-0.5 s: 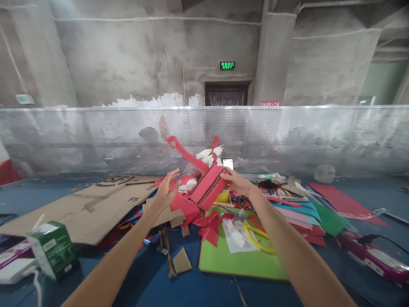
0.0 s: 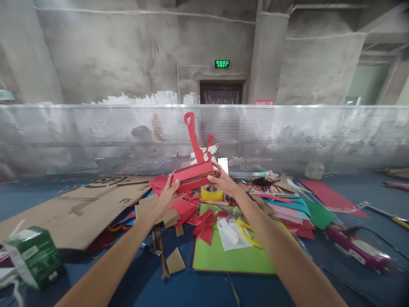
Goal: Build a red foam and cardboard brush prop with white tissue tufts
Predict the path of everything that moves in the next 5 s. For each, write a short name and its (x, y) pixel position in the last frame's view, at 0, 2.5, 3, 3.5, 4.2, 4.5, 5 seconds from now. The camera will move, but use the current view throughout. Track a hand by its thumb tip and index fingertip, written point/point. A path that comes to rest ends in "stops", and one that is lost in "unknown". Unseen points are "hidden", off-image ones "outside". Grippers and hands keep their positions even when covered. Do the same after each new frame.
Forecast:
right hand: (208, 176)/(210, 162) (240, 183)/(238, 183) (230, 190)/(231, 185) unknown

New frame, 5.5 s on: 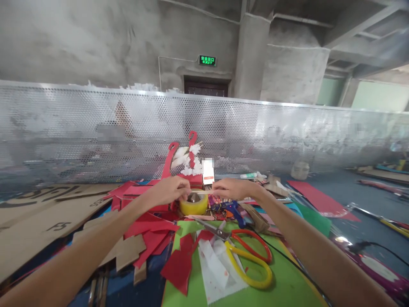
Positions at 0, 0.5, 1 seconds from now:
thin wooden stick: (201, 192) (185, 184) (201, 191)
left hand: (192, 191)/(188, 197) (164, 183)/(160, 188) (174, 178)/(173, 180)
right hand: (213, 194)/(217, 199) (224, 182)/(222, 183) (210, 194)/(208, 198)

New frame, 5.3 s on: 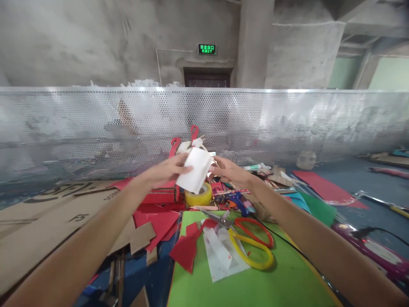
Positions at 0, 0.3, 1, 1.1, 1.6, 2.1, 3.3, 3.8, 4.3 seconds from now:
thin wooden stick: hidden hidden (222, 156) (222, 156) (224, 153) (224, 152) (228, 156) (230, 144) (261, 143)
folded white tissue wad: (195, 170) (209, 175) (203, 179) (203, 179) (200, 176) (200, 176) (200, 177) (204, 186) (169, 187)
left hand: (194, 169)/(197, 156) (210, 172)/(210, 165) (207, 173)/(205, 166) (206, 171)/(204, 164) (201, 165)/(201, 160) (200, 165)/(201, 159) (197, 165)/(201, 162) (206, 169)/(211, 174) (184, 180)/(188, 174)
right hand: (209, 169)/(205, 164) (211, 172)/(210, 168) (225, 172)/(222, 169) (224, 173)/(221, 169) (222, 175)/(223, 173) (222, 175)/(224, 172) (225, 174)/(228, 173) (230, 163)/(229, 161) (252, 158)/(253, 158)

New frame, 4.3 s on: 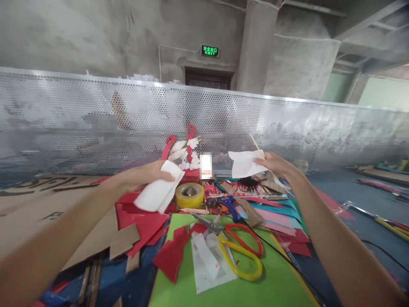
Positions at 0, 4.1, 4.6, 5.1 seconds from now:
thin wooden stick: (258, 148) (221, 173) (213, 177) (224, 177)
folded white tissue wad: (160, 188) (128, 240) stops
single white tissue sheet: (247, 164) (226, 196) (216, 195) (188, 183)
left hand: (176, 182)/(181, 175) outside (206, 199)/(208, 187) (187, 181)/(186, 179)
right hand: (249, 162)/(249, 163) (226, 186)/(222, 184) (217, 189)/(214, 187) (231, 179)/(232, 183)

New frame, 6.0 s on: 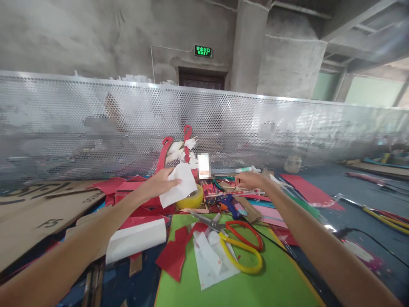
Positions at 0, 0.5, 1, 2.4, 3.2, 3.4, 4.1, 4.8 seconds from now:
thin wooden stick: (227, 177) hidden hidden (221, 193) (197, 171) (199, 174) (190, 186) (187, 187)
single white tissue sheet: (179, 185) (177, 179) (168, 217) (167, 226) stops
left hand: (185, 181)/(184, 174) (181, 172)/(180, 177) (178, 206)/(183, 202) (177, 204)/(178, 204) (194, 183)/(196, 184) (191, 175)/(188, 183) (189, 186)/(183, 194) (189, 189)/(184, 194)
right hand: (240, 186)/(238, 186) (224, 207)/(223, 199) (225, 211)/(225, 203) (235, 193)/(231, 193) (202, 172)/(207, 170) (199, 176)/(206, 176) (224, 210)/(234, 205) (233, 208)/(241, 206)

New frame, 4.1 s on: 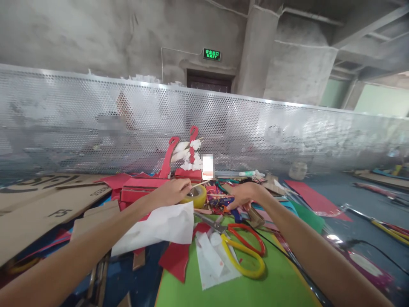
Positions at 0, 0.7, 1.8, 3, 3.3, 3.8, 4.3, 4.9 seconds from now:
thin wooden stick: (195, 185) (191, 187) (183, 189) (192, 191) stops
blue hot glue gun: (231, 206) (232, 200) (224, 170) (231, 171) (230, 174) (229, 174) (227, 174) (223, 178)
left hand: (193, 186)/(187, 193) (193, 188)/(188, 193) (194, 180)/(187, 184) (202, 186)/(196, 188) (202, 185)/(196, 187) (202, 185)/(194, 187) stops
right hand: (227, 212)/(236, 208) (236, 211)/(244, 209) (223, 174)/(226, 174) (225, 173)/(229, 180) (223, 177)/(230, 181) (223, 177)/(229, 182) (221, 177)/(227, 179) (218, 181)/(226, 184)

